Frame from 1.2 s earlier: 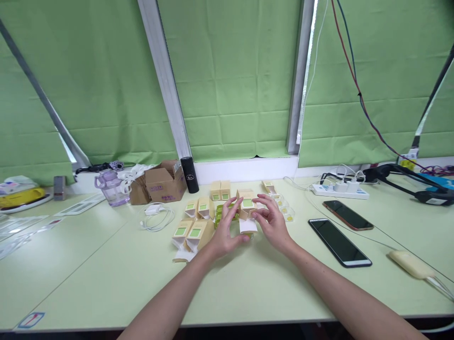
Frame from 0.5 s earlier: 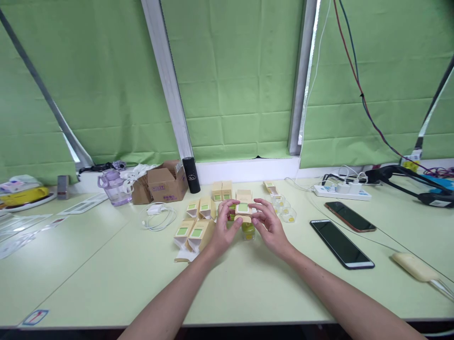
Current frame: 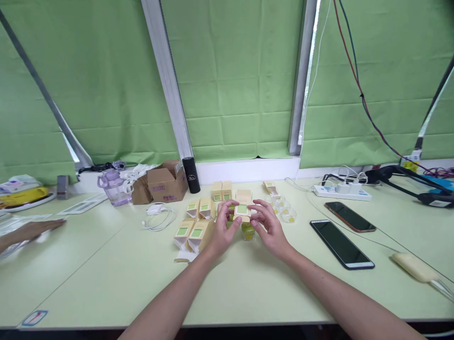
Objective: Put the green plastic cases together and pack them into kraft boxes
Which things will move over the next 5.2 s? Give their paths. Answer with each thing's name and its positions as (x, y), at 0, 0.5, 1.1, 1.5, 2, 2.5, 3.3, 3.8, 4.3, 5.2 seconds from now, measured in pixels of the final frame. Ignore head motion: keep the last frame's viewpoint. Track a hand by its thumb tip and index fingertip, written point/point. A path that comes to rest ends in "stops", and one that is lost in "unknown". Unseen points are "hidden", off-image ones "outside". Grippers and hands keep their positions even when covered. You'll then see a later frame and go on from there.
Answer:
small kraft box with green label: (243, 206) (242, 206) (243, 205) (244, 205) (244, 205) (244, 205) (245, 197) (232, 202) (235, 211) (246, 227)
green plastic case with clear base: (248, 230) (248, 230) (248, 230) (248, 230) (248, 230) (248, 230) (248, 230) (248, 230) (252, 228) (263, 202)
left hand: (241, 216)/(239, 205) (241, 215)/(239, 206) (241, 214)/(240, 206) (242, 214)/(240, 206) (244, 216)/(240, 206) (244, 214)/(240, 206) (239, 214)/(237, 202) (236, 208)/(228, 202) (236, 217)/(232, 204) (242, 221)/(239, 214)
right hand: (252, 220)/(248, 209) (250, 222)/(248, 209) (250, 220)/(248, 209) (251, 219)/(248, 209) (252, 219)/(249, 209) (253, 217)/(248, 210) (248, 222)/(241, 210) (252, 225)/(242, 213) (258, 232)/(255, 224) (262, 202)/(267, 199)

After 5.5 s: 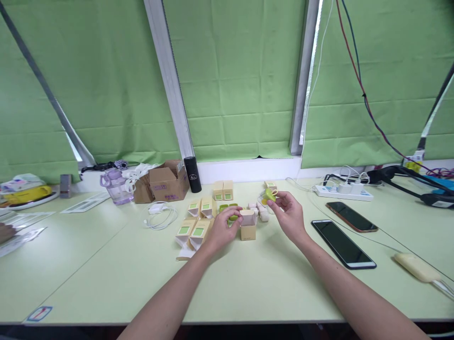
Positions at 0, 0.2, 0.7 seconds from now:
green plastic case with clear base: (268, 197) (267, 198) (255, 206)
left hand: (243, 217)/(243, 220) (243, 216)/(244, 212) (245, 223)/(245, 208)
right hand: (268, 199)/(272, 196) (267, 202)/(272, 196) (259, 210)/(260, 200)

